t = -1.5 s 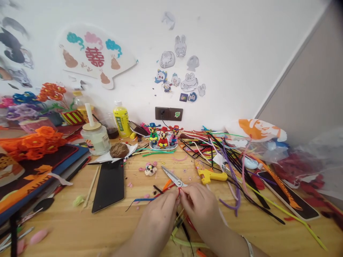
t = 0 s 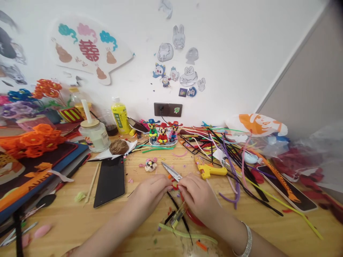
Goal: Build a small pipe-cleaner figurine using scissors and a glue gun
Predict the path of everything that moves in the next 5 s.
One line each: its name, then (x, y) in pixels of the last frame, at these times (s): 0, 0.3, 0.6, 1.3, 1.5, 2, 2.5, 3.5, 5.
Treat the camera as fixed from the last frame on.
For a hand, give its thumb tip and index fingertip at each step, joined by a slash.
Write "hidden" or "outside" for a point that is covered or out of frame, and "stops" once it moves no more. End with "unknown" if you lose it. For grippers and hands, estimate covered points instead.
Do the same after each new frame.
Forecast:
short red pipe cleaner piece: (175, 185) (176, 189) (175, 192) (177, 185) (180, 183) (180, 184) (178, 183) (167, 168) (172, 175)
translucent yellow lighter: (179, 215) (179, 215) (179, 215) (179, 215) (179, 215) (179, 215) (179, 215) (178, 217) (183, 180)
left hand: (171, 188)/(174, 191) (171, 187)/(175, 192) (172, 190)/(174, 197) (173, 187)/(175, 189) (173, 187)/(178, 186) (173, 195)/(181, 189) (169, 191)/(179, 185) (161, 174)/(165, 173) (162, 184)/(167, 178)
right hand: (182, 186)/(178, 190) (179, 188)/(174, 190) (178, 191)/(175, 195) (179, 188)/(180, 198) (181, 184)/(181, 193) (180, 185)/(176, 190) (183, 181)/(179, 195) (180, 219)/(177, 207) (184, 178)/(188, 192)

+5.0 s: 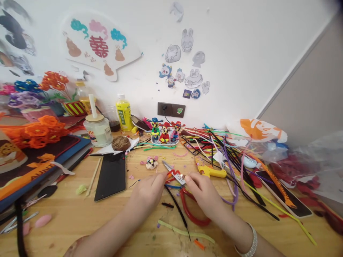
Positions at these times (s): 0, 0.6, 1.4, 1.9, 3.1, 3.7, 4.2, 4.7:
left hand: (163, 182)/(168, 176) (166, 184)/(170, 177) (169, 186)/(171, 182) (169, 187)/(172, 181) (169, 181)/(170, 179) (167, 180)/(169, 179) (170, 186)/(172, 185) (169, 184)/(171, 183)
right hand: (185, 177)/(189, 191) (184, 177)/(189, 190) (184, 178)/(189, 190) (182, 182)/(186, 190) (184, 180)/(187, 186) (185, 179)/(190, 186) (181, 183)/(186, 189) (184, 179)/(189, 186)

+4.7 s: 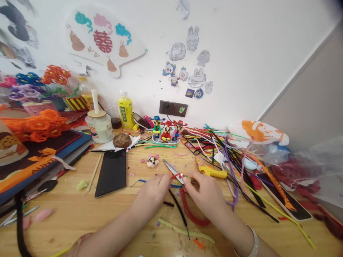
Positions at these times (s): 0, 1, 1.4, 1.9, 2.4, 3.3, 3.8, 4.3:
short red pipe cleaner piece: (176, 176) (169, 163) (166, 161) (163, 160) (162, 160) (168, 165) hidden hidden
translucent yellow lighter: (185, 178) (184, 171) stops
scissors with red and yellow handles: (184, 186) (184, 186) (184, 186) (185, 182) (198, 180) (190, 184) (190, 182) (188, 191)
left hand: (170, 183)/(172, 181) (163, 169)/(164, 171) (161, 167)/(163, 170) (159, 164)/(161, 166) (155, 162)/(160, 160) (162, 166)/(164, 173) (153, 160)/(156, 158) (164, 177)/(163, 180)
right hand: (185, 178)/(190, 185) (191, 174)/(185, 163) (212, 174)/(211, 171) (195, 196)/(187, 177) (202, 192)/(193, 172) (192, 198)/(187, 180) (191, 194)/(188, 176) (196, 198)/(188, 185)

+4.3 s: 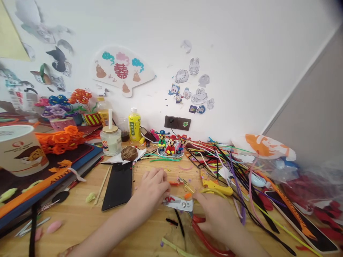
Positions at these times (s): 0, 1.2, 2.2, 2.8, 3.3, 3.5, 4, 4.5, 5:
short red pipe cleaner piece: hidden (181, 198) (183, 199) (189, 195) (185, 202) stops
scissors with red and yellow handles: (193, 208) (191, 217) stops
figurine head with pink hat: (157, 173) (157, 173) hidden (180, 198) (183, 206) stops
left hand: (169, 192)/(168, 195) (177, 199)/(178, 204) unknown
right hand: (202, 217)/(193, 201) (191, 204)/(187, 203) (190, 198)/(189, 203) (195, 194)/(194, 198) (189, 200)/(189, 205) (189, 199)/(189, 204) (188, 197)/(186, 200) stops

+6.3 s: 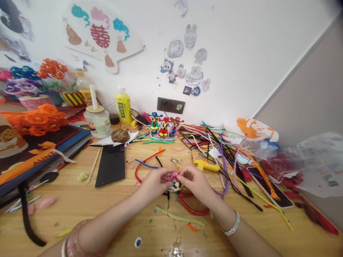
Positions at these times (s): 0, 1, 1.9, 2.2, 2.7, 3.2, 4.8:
short red pipe cleaner piece: (176, 178) (178, 171) (178, 173) (176, 173) (175, 175) (178, 172) (178, 172)
figurine head with pink hat: (175, 182) (176, 175) (166, 186) (167, 189) (167, 190) (164, 181) (160, 171)
yellow glue gun: (205, 166) (205, 166) (205, 166) (205, 166) (205, 166) (198, 164) (198, 170)
left hand: (173, 184)/(180, 175) (182, 183)/(180, 173) (171, 168)/(171, 178) (176, 173)/(171, 180) (176, 174)/(172, 181) (167, 165)/(166, 172) (158, 159)/(157, 166)
right hand: (177, 176)/(180, 179) (182, 172)/(184, 175) (183, 173)/(182, 175) (180, 174)/(179, 175) (178, 176)/(178, 177) (203, 167)/(197, 161) (189, 173)/(188, 174)

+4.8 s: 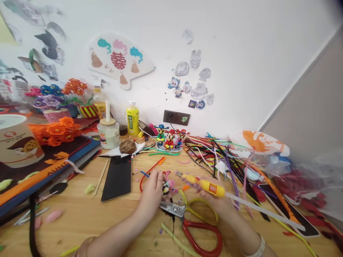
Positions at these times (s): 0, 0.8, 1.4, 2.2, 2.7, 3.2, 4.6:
figurine head with pink hat: (167, 186) (166, 184) (165, 183) (163, 182) (162, 182) (161, 182) (177, 191)
yellow glue gun: (206, 186) (199, 191) (199, 191) (200, 193) (201, 194) (204, 190) (199, 173)
left hand: (166, 172)/(165, 180) (163, 171)/(164, 179) (162, 170)/(163, 178) (160, 168)/(161, 175) (159, 167)/(160, 175) (158, 167)/(159, 174) (177, 180)/(176, 184)
right hand: (198, 189)/(197, 190) (189, 196)/(197, 202) (190, 196)/(199, 202) (190, 200)/(193, 202) (190, 199)/(197, 204) (195, 190)/(202, 195) (195, 183)/(195, 187)

